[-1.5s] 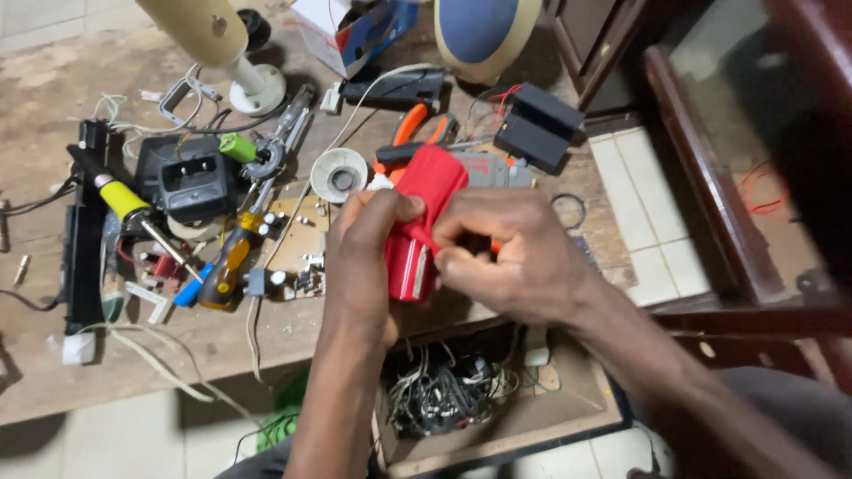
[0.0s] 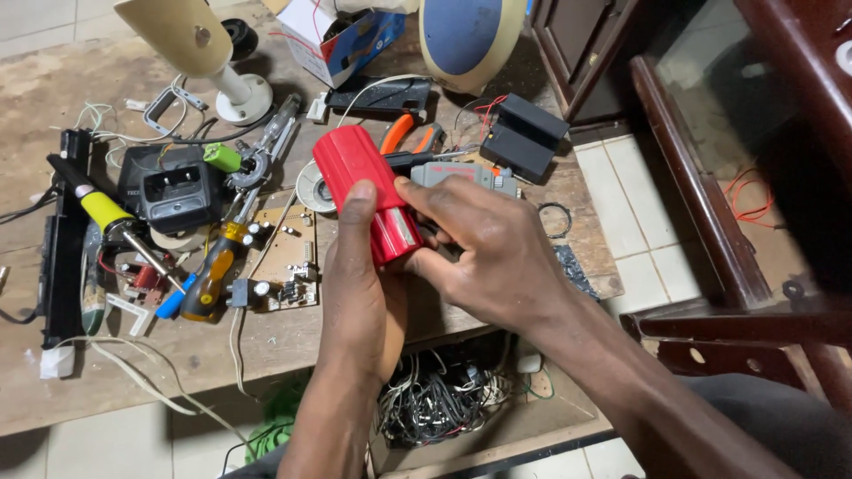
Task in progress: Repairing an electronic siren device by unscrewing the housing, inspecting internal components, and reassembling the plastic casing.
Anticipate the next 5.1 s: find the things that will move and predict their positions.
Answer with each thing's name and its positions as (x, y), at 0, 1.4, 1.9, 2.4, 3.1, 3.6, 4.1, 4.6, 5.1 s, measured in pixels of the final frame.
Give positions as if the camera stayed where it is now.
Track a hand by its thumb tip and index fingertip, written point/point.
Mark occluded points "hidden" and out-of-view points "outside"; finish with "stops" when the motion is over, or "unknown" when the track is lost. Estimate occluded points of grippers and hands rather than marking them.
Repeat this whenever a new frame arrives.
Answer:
red cylindrical siren with rubber sleeve: (367, 194) (362, 230) (366, 232) (360, 212) (383, 220) (381, 244) (325, 206) (330, 200) (332, 202)
left hand: (361, 188)/(400, 185) (315, 184)/(376, 201) (321, 185)/(387, 200) (343, 172)/(393, 184) (398, 198)/(418, 200) (301, 175)/(412, 198) (245, 166)/(316, 167) (335, 165)/(324, 174) (344, 168)/(322, 177)
right hand: (415, 241)/(396, 183) (385, 271)/(371, 208) (393, 278)/(376, 217) (396, 269)/(385, 176) (452, 256)/(407, 189) (416, 313)/(370, 167) (380, 275)/(378, 235) (365, 249)/(364, 234) (376, 252)/(378, 244)

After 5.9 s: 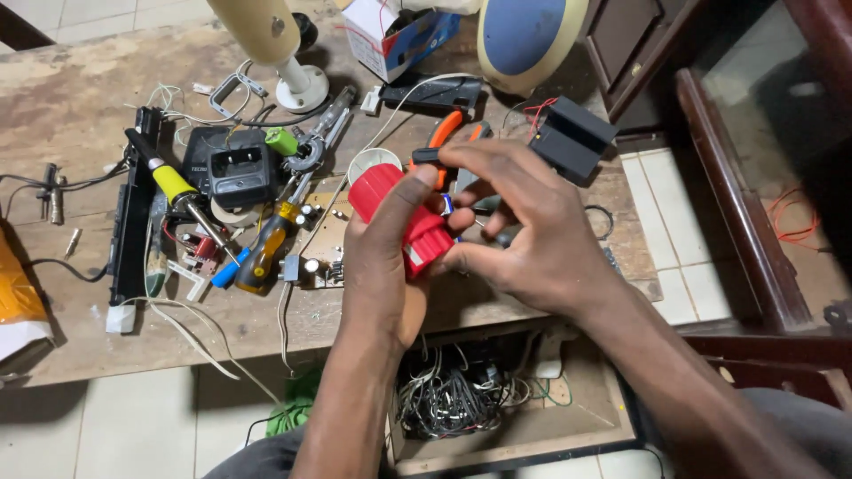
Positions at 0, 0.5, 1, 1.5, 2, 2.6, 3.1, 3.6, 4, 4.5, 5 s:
red cylindrical siren with rubber sleeve: (401, 220) (410, 221) (430, 218) (425, 231) (428, 226) (397, 210) (408, 218) (416, 226) (424, 233) (409, 234) (415, 232)
left hand: (429, 172)/(432, 173) (446, 193)/(444, 193) (394, 154)/(453, 186) (379, 155)/(437, 191) (436, 175)/(445, 186) (380, 151)/(395, 161) (397, 156)/(394, 206) (424, 157)/(412, 202) (418, 167)/(428, 206) (381, 172)/(401, 197) (397, 169)/(398, 209)
right hand: (446, 256)/(442, 156) (435, 259)/(442, 177) (432, 285)/(421, 155) (427, 277)/(414, 168) (447, 268)/(423, 174) (418, 251)/(415, 202) (444, 220)/(432, 222) (446, 229)/(443, 236) (434, 216)/(481, 191) (469, 256)/(416, 216) (441, 237)/(428, 229)

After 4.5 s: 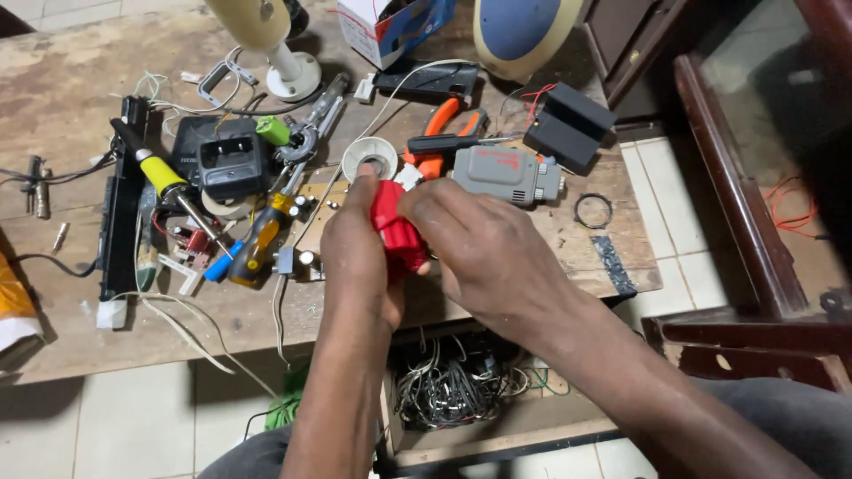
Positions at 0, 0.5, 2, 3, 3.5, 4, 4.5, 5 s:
red cylindrical siren with rubber sleeve: (397, 229) (403, 228) (388, 213) (401, 213) (430, 214) (429, 197) stops
left hand: (368, 166)/(389, 191) (384, 163)/(385, 204) (365, 145)/(402, 166) (403, 153)/(396, 173) (419, 209)/(450, 169) (420, 169)/(432, 175) (446, 179)/(458, 175) (442, 179)/(456, 172)
right hand: (458, 251)/(403, 211) (430, 232)/(416, 224) (411, 242)/(413, 228) (433, 213)/(434, 228) (451, 184)/(449, 200) (435, 187)/(444, 177) (487, 179)/(493, 199) (447, 196)/(460, 190)

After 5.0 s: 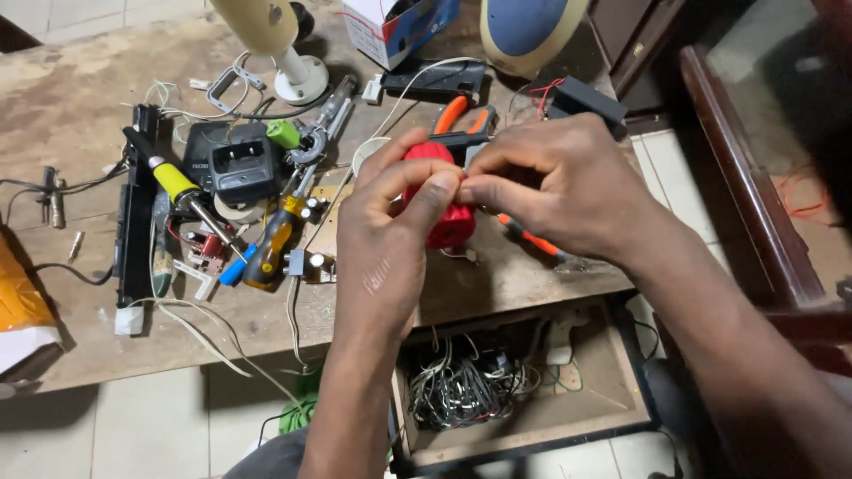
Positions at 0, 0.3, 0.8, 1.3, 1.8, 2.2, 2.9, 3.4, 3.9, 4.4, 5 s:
red cylindrical siren with rubber sleeve: (437, 196) (431, 188) (434, 189) (432, 186) (432, 183) (431, 180) (425, 173) (468, 171) (465, 171) (456, 179) (489, 174)
left hand: (448, 178)/(461, 171) (456, 182)/(466, 173) (444, 172)/(460, 179) (462, 174)/(471, 185) (436, 142)/(419, 150) (416, 126)/(422, 146) (407, 136)/(425, 132) (442, 161)/(435, 146) (418, 160)/(427, 153) (414, 169)/(430, 172) (480, 186)/(469, 218)
right hand: (454, 195)/(466, 188) (478, 187)/(474, 192) (454, 195)/(463, 188) (490, 192)/(496, 207) (491, 179)/(478, 188) (492, 197)/(509, 227) (453, 208)/(459, 162) (452, 224)/(445, 127) (461, 213)/(450, 132) (475, 205)/(448, 151) (494, 208)/(487, 140)

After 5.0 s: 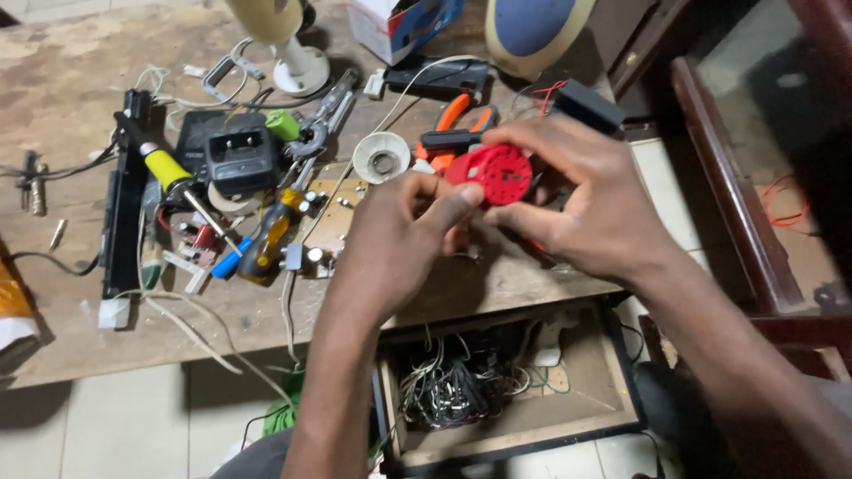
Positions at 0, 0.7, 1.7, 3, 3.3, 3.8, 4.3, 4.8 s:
red cylindrical siren with rubber sleeve: (487, 177) (485, 195) (495, 161) (486, 152) (490, 145) (482, 151) (482, 155) (485, 148)
left hand: (478, 188)/(466, 220) (446, 200)/(458, 228) (469, 182)/(469, 142) (464, 167)/(455, 135) (498, 174)/(473, 130) (484, 179)/(450, 141) (494, 182)/(459, 143) (488, 179)/(454, 136)
right hand: (492, 211)/(487, 143) (500, 215)/(486, 157) (512, 169)/(505, 108) (504, 180)/(474, 141) (510, 179)/(475, 125) (501, 163)/(474, 145) (506, 184)/(481, 135) (532, 136)/(483, 132)

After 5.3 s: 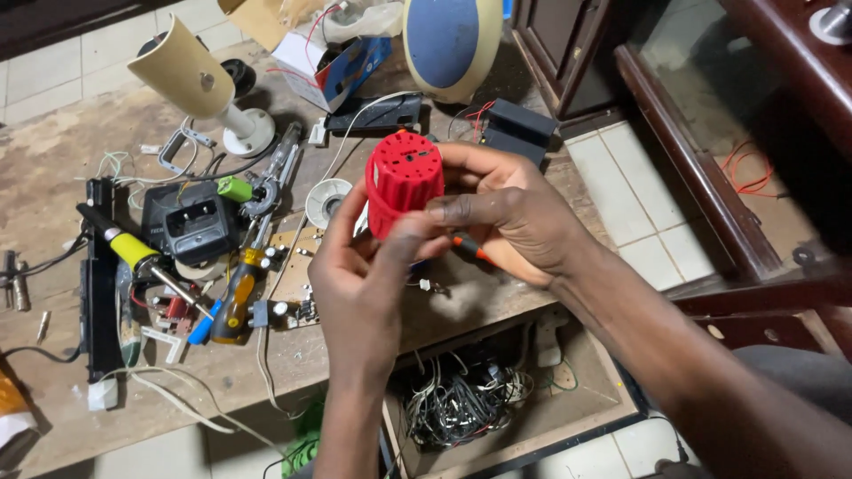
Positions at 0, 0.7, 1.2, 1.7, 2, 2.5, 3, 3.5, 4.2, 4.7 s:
red cylindrical siren with rubber sleeve: (405, 184) (415, 189) (409, 184) (425, 212) (420, 218) (410, 248) (393, 252) (406, 250) (383, 261) (372, 248)
left hand: (426, 216)/(381, 171) (431, 230)/(382, 183) (422, 222)/(382, 176) (447, 246)/(401, 201) (437, 262)/(404, 180) (410, 276)/(425, 208) (395, 289)/(411, 214) (442, 296)/(424, 219) (397, 260)/(391, 225) (387, 244)/(367, 182)
right hand: (434, 216)/(409, 159) (455, 205)/(429, 174) (444, 189)/(442, 175) (464, 235)/(448, 203) (468, 228)/(467, 204) (442, 235)/(437, 228) (433, 229)/(421, 232) (447, 222)/(435, 227) (420, 232)/(417, 230) (422, 229)/(422, 192)

